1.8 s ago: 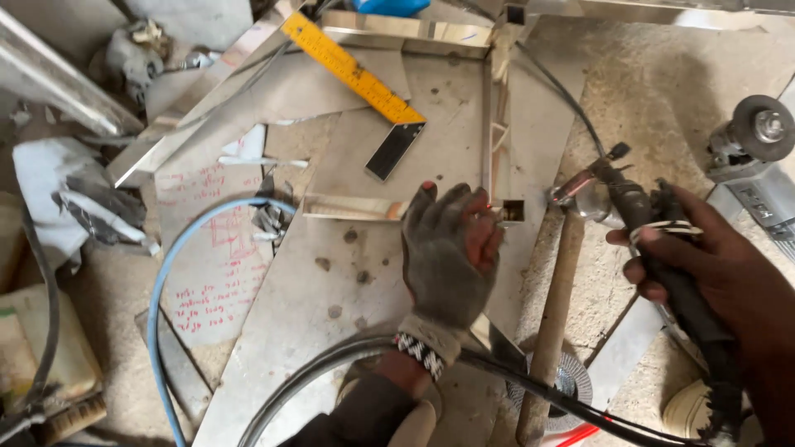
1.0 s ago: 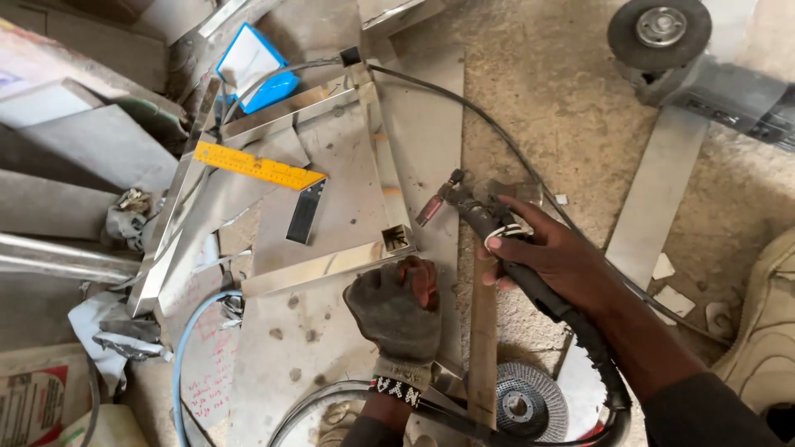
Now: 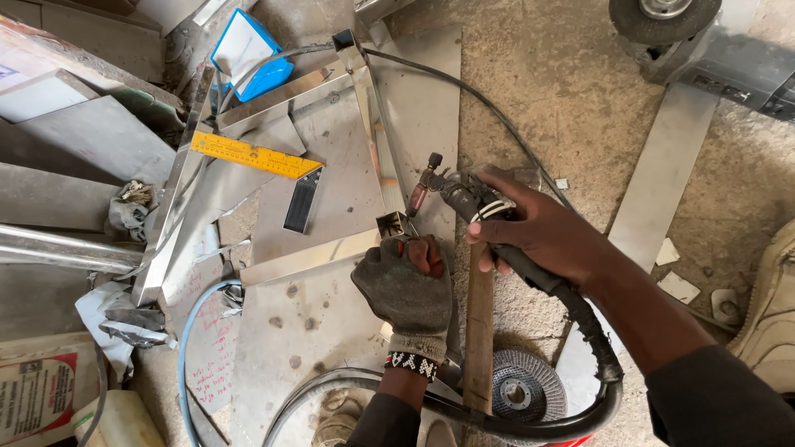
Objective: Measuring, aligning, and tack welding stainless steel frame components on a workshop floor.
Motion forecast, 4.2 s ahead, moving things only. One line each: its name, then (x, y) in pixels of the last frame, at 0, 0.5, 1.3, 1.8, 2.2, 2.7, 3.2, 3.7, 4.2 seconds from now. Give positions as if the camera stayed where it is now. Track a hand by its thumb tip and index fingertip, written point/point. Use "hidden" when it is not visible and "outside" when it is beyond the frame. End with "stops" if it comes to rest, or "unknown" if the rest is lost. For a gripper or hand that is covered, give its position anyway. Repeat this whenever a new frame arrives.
black TIG welding torch: (484, 221) (492, 217) (491, 217) (487, 214) (487, 214) (487, 213) (486, 215) (486, 217) (575, 260)
short thin filler rod: (412, 230) (412, 233) (411, 235) (411, 232) (410, 232) hidden hidden hidden (348, 258)
left hand: (401, 254)/(420, 272) (393, 245)/(406, 250) (426, 241)/(417, 266) (386, 259)/(397, 270) (394, 256)/(391, 255) (406, 239)/(383, 242) (426, 248)/(401, 254) (387, 267)/(377, 268) (339, 267)/(335, 266)
right hand: (477, 235)/(483, 177) (482, 220)/(479, 179) (481, 223)/(471, 180) (480, 223)/(472, 175) (478, 224)/(473, 174) (481, 232)/(461, 186) (478, 228)/(469, 180) (475, 230)/(469, 176) (563, 251)/(560, 221)

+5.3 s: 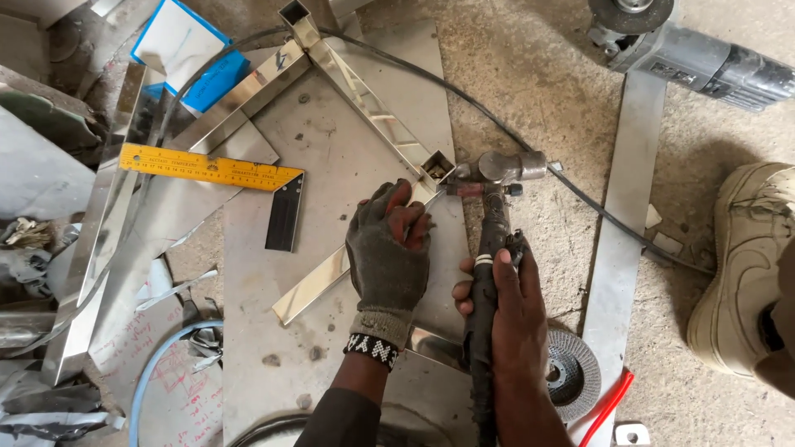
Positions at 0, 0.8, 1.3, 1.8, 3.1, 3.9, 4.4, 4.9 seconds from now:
black TIG welding torch: (489, 255) (478, 261) (474, 263) (471, 268) (472, 267) stops
left hand: (421, 219)/(421, 208) (422, 219)/(424, 209) (423, 219)/(424, 211) (424, 217)/(423, 220) (414, 215)/(417, 233) (418, 217)/(420, 210) (422, 217)/(423, 208) (417, 217)/(419, 227)
right hand: (504, 255)/(491, 243) (493, 259)/(477, 251) (488, 263)/(472, 261) (485, 263)/(467, 263) (483, 263)/(471, 255) (487, 261)/(471, 268) (489, 260)/(472, 265) (485, 256)/(474, 252)

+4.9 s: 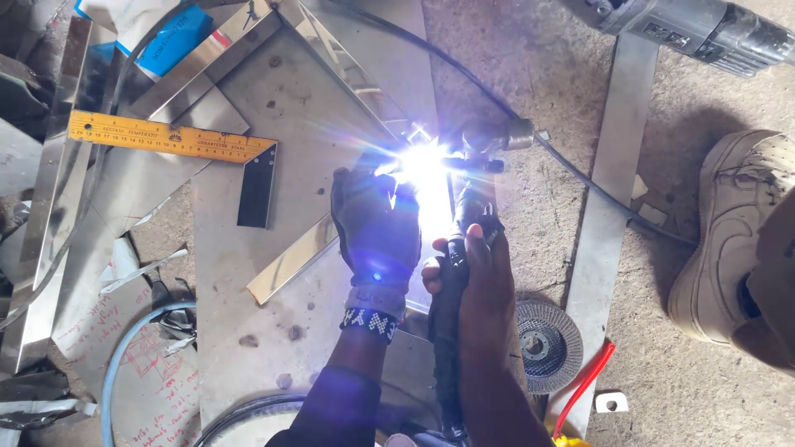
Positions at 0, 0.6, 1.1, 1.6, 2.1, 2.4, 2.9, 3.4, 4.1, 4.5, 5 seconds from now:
black TIG welding torch: (463, 233) (464, 232) (465, 232) (463, 236) (489, 226) (597, 241) (619, 239) stops
yellow try square with black handle: (183, 142) (183, 142) (183, 142) (183, 142) (183, 142) (183, 142) (183, 142) (183, 142) (296, 70) (356, 93) (403, 129)
ball-peen hammer with wooden handle: (489, 140) (489, 140) (489, 140) (489, 140) (489, 140) (489, 140) (489, 140) (518, 221) (494, 188) stops
left hand: (401, 187)/(403, 198) (411, 180)/(406, 176) (413, 179)/(403, 167) (392, 181)/(385, 185) (338, 261)/(347, 255) (332, 248)/(301, 206) (432, 307)/(420, 252) (362, 312)/(351, 259) (280, 189)/(271, 163) (343, 188)/(340, 169) (341, 202)/(343, 166)
right hand: (473, 227)/(462, 223) (477, 225)/(449, 228) (479, 229)/(465, 215) (473, 229)/(464, 218) (502, 222)/(493, 226) (615, 237)/(564, 243) (560, 269)/(560, 247) (539, 282)/(552, 244) (492, 246)/(488, 231) (485, 244)/(476, 235) (482, 242)/(472, 234)

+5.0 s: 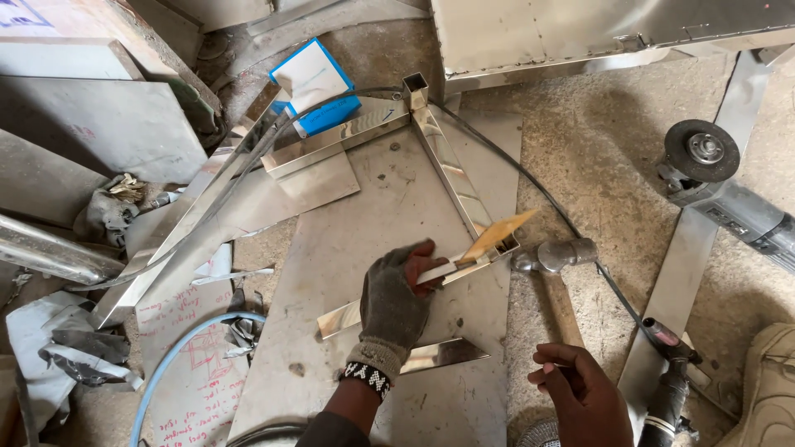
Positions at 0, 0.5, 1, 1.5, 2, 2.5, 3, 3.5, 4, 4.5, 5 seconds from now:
yellow try square with black handle: (491, 238) (502, 233) (506, 239) (497, 237) (408, 190) (421, 256) (417, 285) (415, 277) (428, 277) (421, 279) (466, 258)
ball-peen hammer with wooden handle: (563, 310) (563, 310) (563, 310) (563, 310) (616, 310) (658, 343) (733, 337) (737, 349) (626, 365) stops
left hand: (427, 283)/(442, 257) (439, 287)/(454, 261) (437, 286)/(454, 262) (429, 294)/(456, 262) (427, 279)/(428, 247) (451, 296)/(430, 270) (436, 302)/(429, 262) (436, 300)/(434, 263) (433, 304)/(430, 265) (417, 283)/(415, 274) (428, 287)/(438, 270)
right hand: (544, 358)/(534, 347) (544, 359)/(531, 348) (545, 364)/(531, 354) (577, 366)/(575, 349) (599, 320)/(602, 300) (639, 283)/(644, 288) (717, 268)/(726, 277) (701, 313)/(693, 299) (579, 331)/(588, 338) (592, 337)/(608, 353) (589, 337)/(604, 354)

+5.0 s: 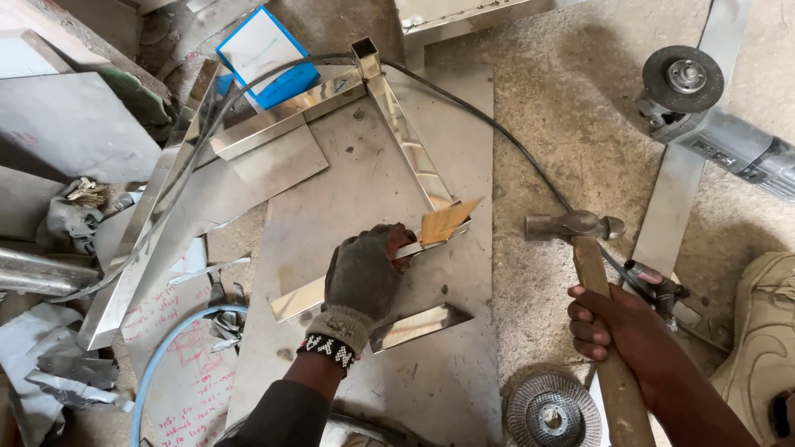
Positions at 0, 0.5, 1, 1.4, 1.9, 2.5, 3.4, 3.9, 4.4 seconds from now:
yellow try square with black handle: (442, 225) (428, 209) (439, 212) (440, 209) (447, 212) (506, 163) (393, 129) (305, 223) (305, 223)
U-shaped stainless steel tube frame: (407, 140) (407, 140) (407, 140) (407, 140) (407, 140) (416, 186) (407, 185) (407, 185) (396, 138)
ball-peen hammer with wooden handle: (601, 313) (603, 318) (598, 321) (580, 319) (568, 319) (569, 317) (567, 280) stops
left hand: (405, 259)/(413, 239) (390, 265)/(408, 233) (400, 259)/(406, 248) (400, 260)/(404, 245) (406, 262)/(409, 249) (411, 223)/(426, 211) (414, 204)/(419, 208) (422, 287)/(410, 254) (418, 252)/(419, 216)
right hand: (571, 291)/(588, 306) (572, 291)/(589, 302) (568, 297)/(575, 306) (554, 304)/(562, 316) (543, 309)/(550, 321) (541, 309)/(548, 319) (554, 320)/(591, 296) (557, 317)/(562, 299) (549, 308)/(545, 296)

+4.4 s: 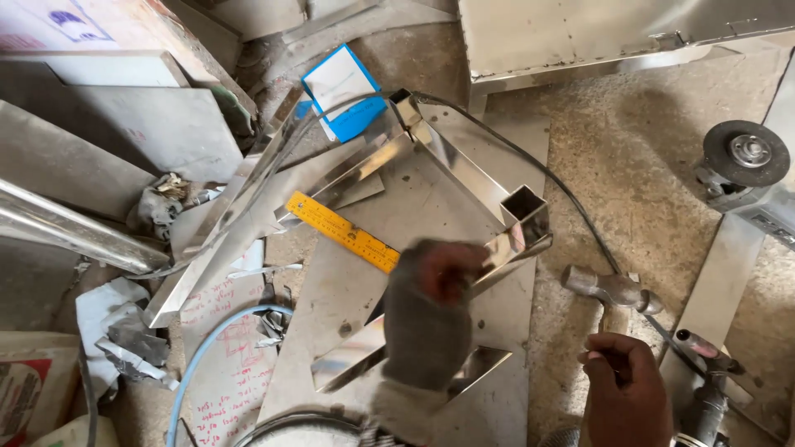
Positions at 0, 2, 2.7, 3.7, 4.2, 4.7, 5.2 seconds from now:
U-shaped stainless steel tube frame: (462, 171) (330, 306) (535, 89) (608, 233) (567, 243) (580, 244) (601, 243)
grey angle grinder: (760, 205) (760, 205) (760, 205) (777, 199) (785, 197) outside outside
left hand: (473, 277)/(478, 244) (253, 346)/(263, 371) outside/(346, 80) (499, 169)/(474, 176) (482, 168)/(465, 171) (490, 168)/(475, 172) (506, 161)/(478, 158)
right hand: (590, 352)/(586, 339) (468, 254)/(465, 272) outside (678, 117)/(699, 125) (780, 215)/(777, 178) outside outside

